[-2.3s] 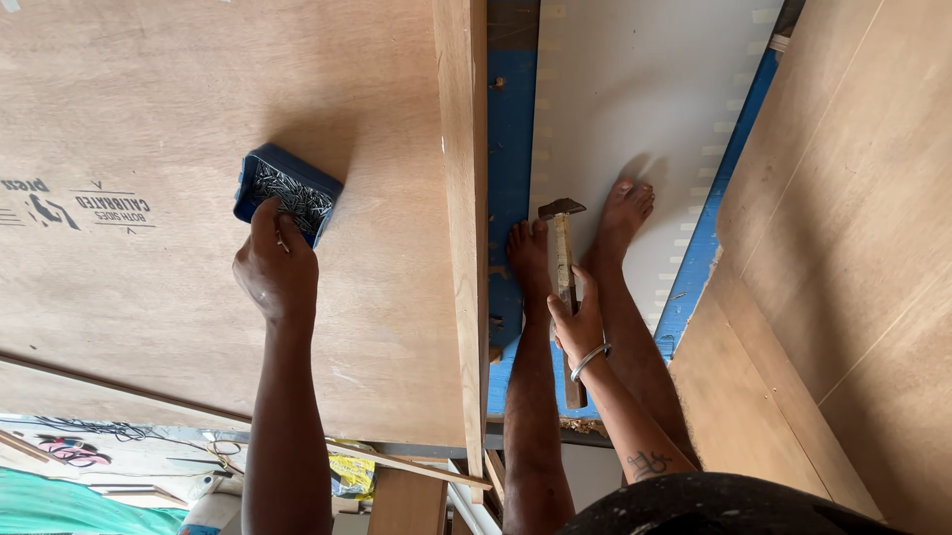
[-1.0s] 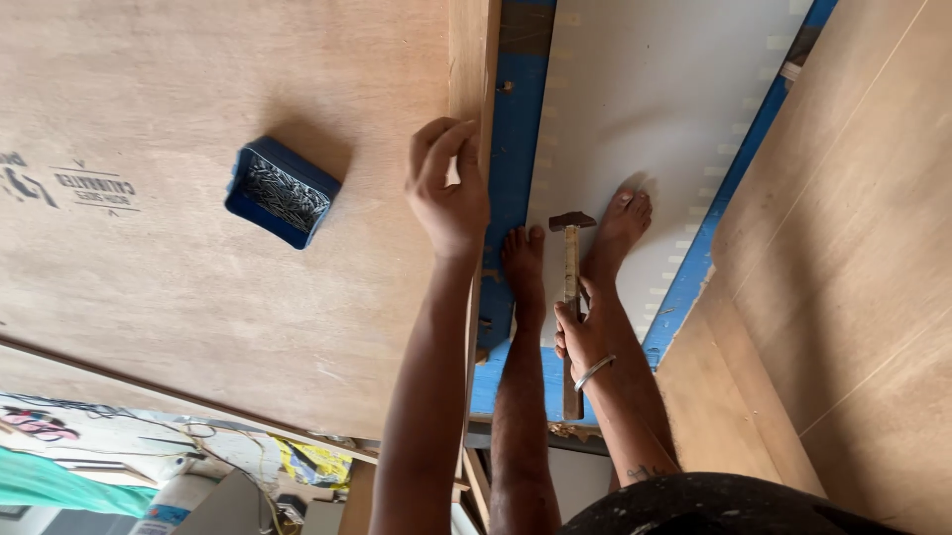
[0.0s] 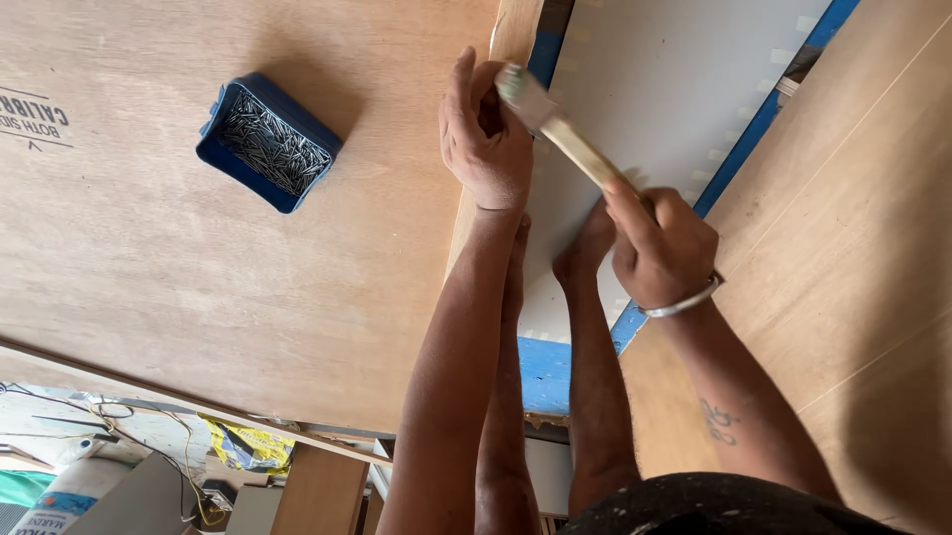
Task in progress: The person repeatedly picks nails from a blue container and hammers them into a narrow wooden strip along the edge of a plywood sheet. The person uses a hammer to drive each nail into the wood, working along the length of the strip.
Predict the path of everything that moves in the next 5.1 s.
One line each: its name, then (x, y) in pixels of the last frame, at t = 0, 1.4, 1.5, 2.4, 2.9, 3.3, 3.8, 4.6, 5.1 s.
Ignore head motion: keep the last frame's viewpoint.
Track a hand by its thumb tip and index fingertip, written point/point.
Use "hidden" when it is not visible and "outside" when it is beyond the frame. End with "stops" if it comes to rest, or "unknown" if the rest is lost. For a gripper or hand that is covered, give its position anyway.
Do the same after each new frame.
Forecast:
wooden-handled hammer: (580, 152) (611, 258) (613, 255) (618, 258) (628, 208) (596, 267) (578, 158) (596, 207) (593, 327)
left hand: (499, 83)/(462, 53) (532, 68)/(470, 32) (527, 96)/(469, 67) (499, 229)/(473, 217) (495, 237)/(466, 225) (491, 243)/(463, 229) (489, 244)/(461, 230) (498, 238)/(464, 229) (491, 180)/(419, 167)
right hand: (615, 205)/(619, 179) (589, 306)/(609, 276) (590, 305)/(612, 276) (593, 307)/(621, 276) (631, 268)/(660, 247) (632, 255)/(628, 233) (614, 234)/(614, 212) (635, 232)/(618, 202) (574, 387)/(600, 356)

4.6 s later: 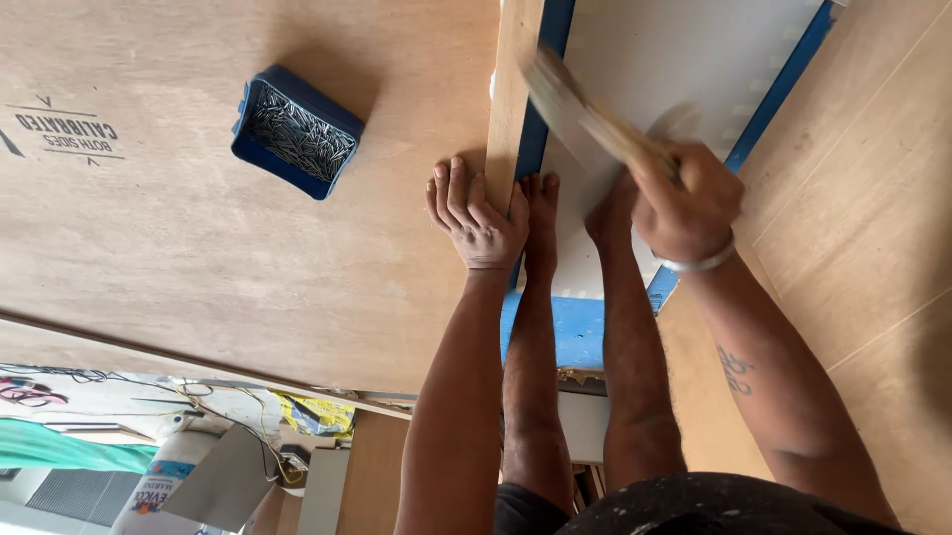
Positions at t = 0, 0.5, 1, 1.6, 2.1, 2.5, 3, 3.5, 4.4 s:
wooden-handled hammer: (607, 131) (615, 261) (619, 262) (620, 264) (619, 261) (616, 263) (613, 261) (621, 260) (673, 139)
blue container of nails: (297, 132) (297, 132) (297, 132) (225, 112) (288, 261) (283, 268) stops
left hand: (512, 182)/(477, 174) (496, 115)/(421, 104) outside (242, 127)/(214, 108) (297, 260)/(299, 259) (319, 271)/(313, 270) (333, 282)/(305, 283) (503, 198)/(504, 193) (516, 65)/(497, 57)
right hand: (650, 154)/(628, 120) (599, 322)/(624, 290) (599, 314)/(623, 278) (602, 308)/(626, 272) (601, 301)/(626, 263) (600, 303)/(624, 266) (598, 303)/(620, 263) (605, 297)/(630, 262) (680, 210)/(705, 182)

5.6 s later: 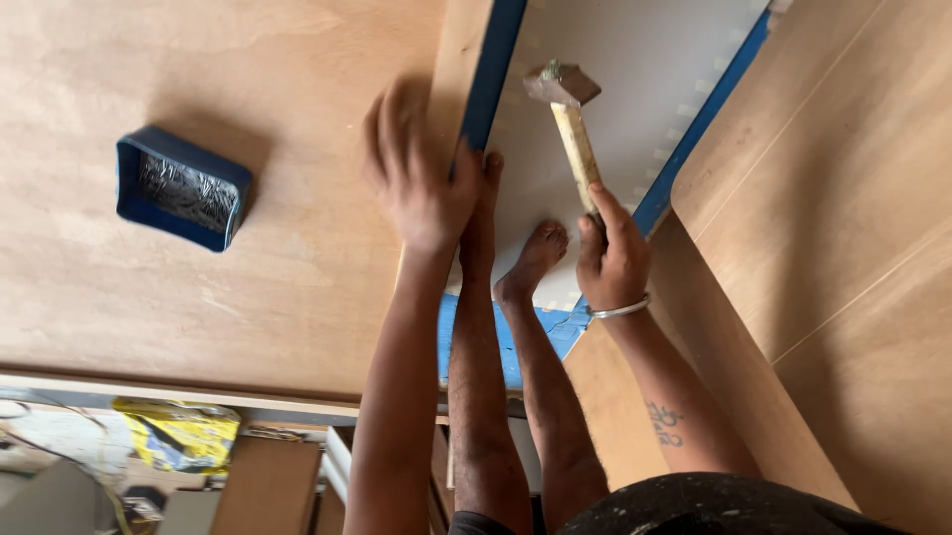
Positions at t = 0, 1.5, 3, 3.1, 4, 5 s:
wooden-handled hammer: (577, 149) (526, 138) (525, 129) (527, 120) (527, 275) (492, 303)
left hand: (460, 132)/(415, 96) (438, 159)/(407, 141) (436, 160)/(419, 141) (436, 158)/(418, 139) unknown
right hand: (584, 215)/(599, 183) (578, 188)/(563, 174) (561, 185)/(551, 151) (554, 188)/(556, 156) (515, 310)/(536, 283) (463, 333)/(473, 321)

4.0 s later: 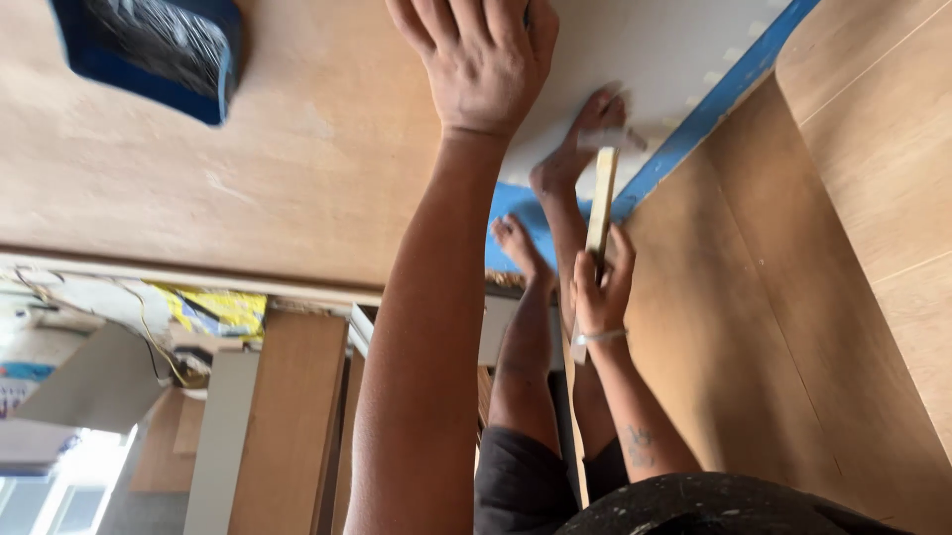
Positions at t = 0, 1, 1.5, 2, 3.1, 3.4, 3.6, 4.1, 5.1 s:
wooden-handled hammer: (599, 215) (548, 240) (514, 254) (522, 256) (531, 252) (529, 248) (529, 244) (527, 235) (536, 238)
right hand: (582, 255)/(608, 225) (514, 270)/(525, 257) (494, 283)/(518, 261) (500, 286)/(523, 265) (512, 279)/(532, 259) (509, 277)/(531, 254) (509, 276)/(531, 251) (504, 277)/(529, 246) (516, 273)/(546, 242)

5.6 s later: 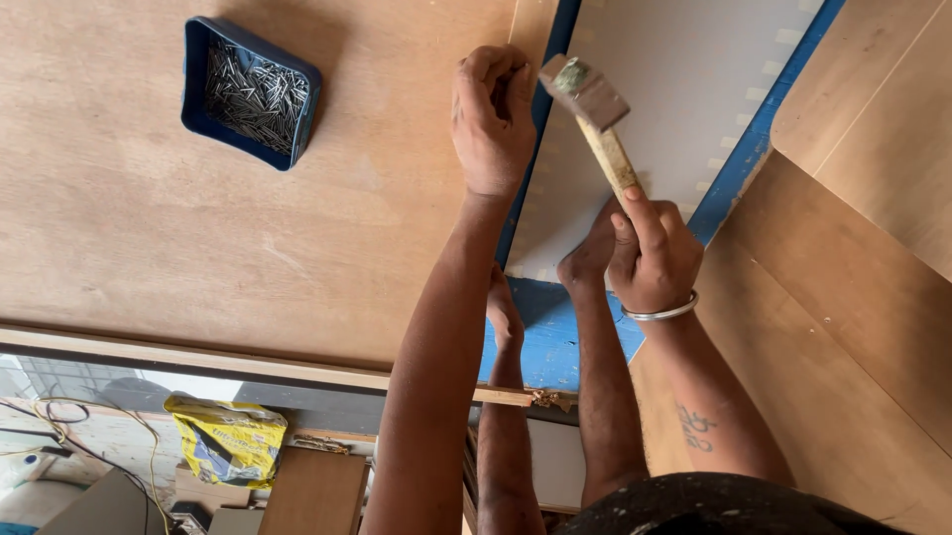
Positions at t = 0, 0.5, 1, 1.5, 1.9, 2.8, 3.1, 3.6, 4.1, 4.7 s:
wooden-handled hammer: (610, 156) (587, 125) (632, 273) (642, 205) (618, 173) (602, 150) (611, 138) (595, 81) (627, 262) (607, 316)
left hand: (521, 67)/(505, 51) (512, 76)/(492, 52) (536, 127)/(505, 78) (533, 124)/(499, 76) (529, 126)/(495, 83) (515, 126)/(487, 82) (513, 124)/(486, 78) (510, 125)/(485, 81) (526, 125)/(496, 86) (511, 129)/(476, 77)
right hand: (619, 210)/(635, 180) (610, 203)/(616, 166) (610, 326)/(636, 297) (625, 269)/(654, 240) (645, 193)/(657, 167) (625, 174)/(621, 143) (625, 174)/(618, 136) (619, 175)/(617, 128) (618, 316)/(644, 283) (592, 342)/(608, 317)

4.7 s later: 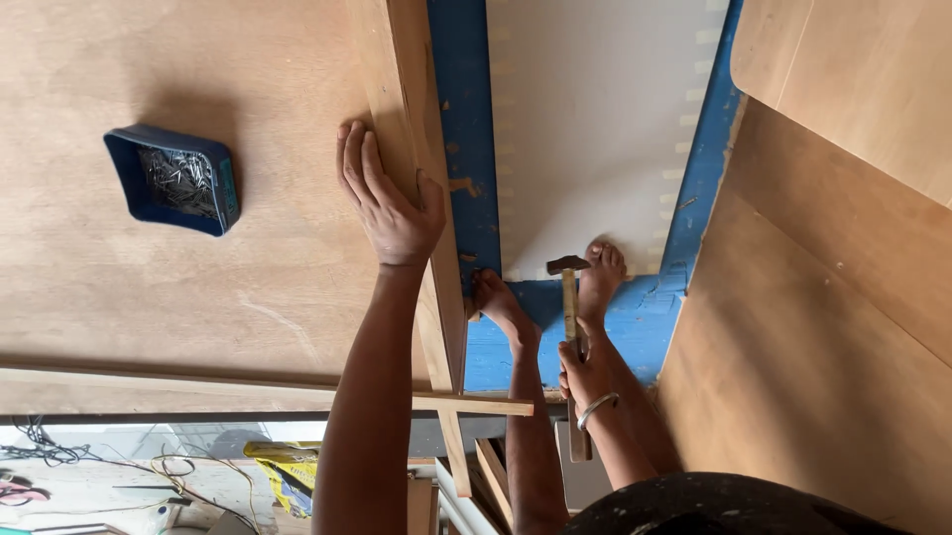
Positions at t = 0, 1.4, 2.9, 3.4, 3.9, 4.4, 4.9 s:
wooden-handled hammer: (571, 320) (579, 289) (526, 208) (503, 175) (553, 190) (484, 177) (512, 206)
small steel nail: hidden (282, 245) hidden hidden (433, 144) stops
left hand: (411, 167)/(364, 132) (281, 250)/(276, 246) (424, 163)/(415, 159) (430, 167)/(402, 146) (447, 206)/(416, 185) (451, 209)/(427, 192) (442, 208)/(424, 194)
right hand: (560, 347)/(573, 321) (576, 325)/(587, 286) (542, 244)/(539, 219) (537, 217)/(528, 188) (563, 242)/(571, 214) (531, 207)/(511, 185) (530, 210)/(512, 191)

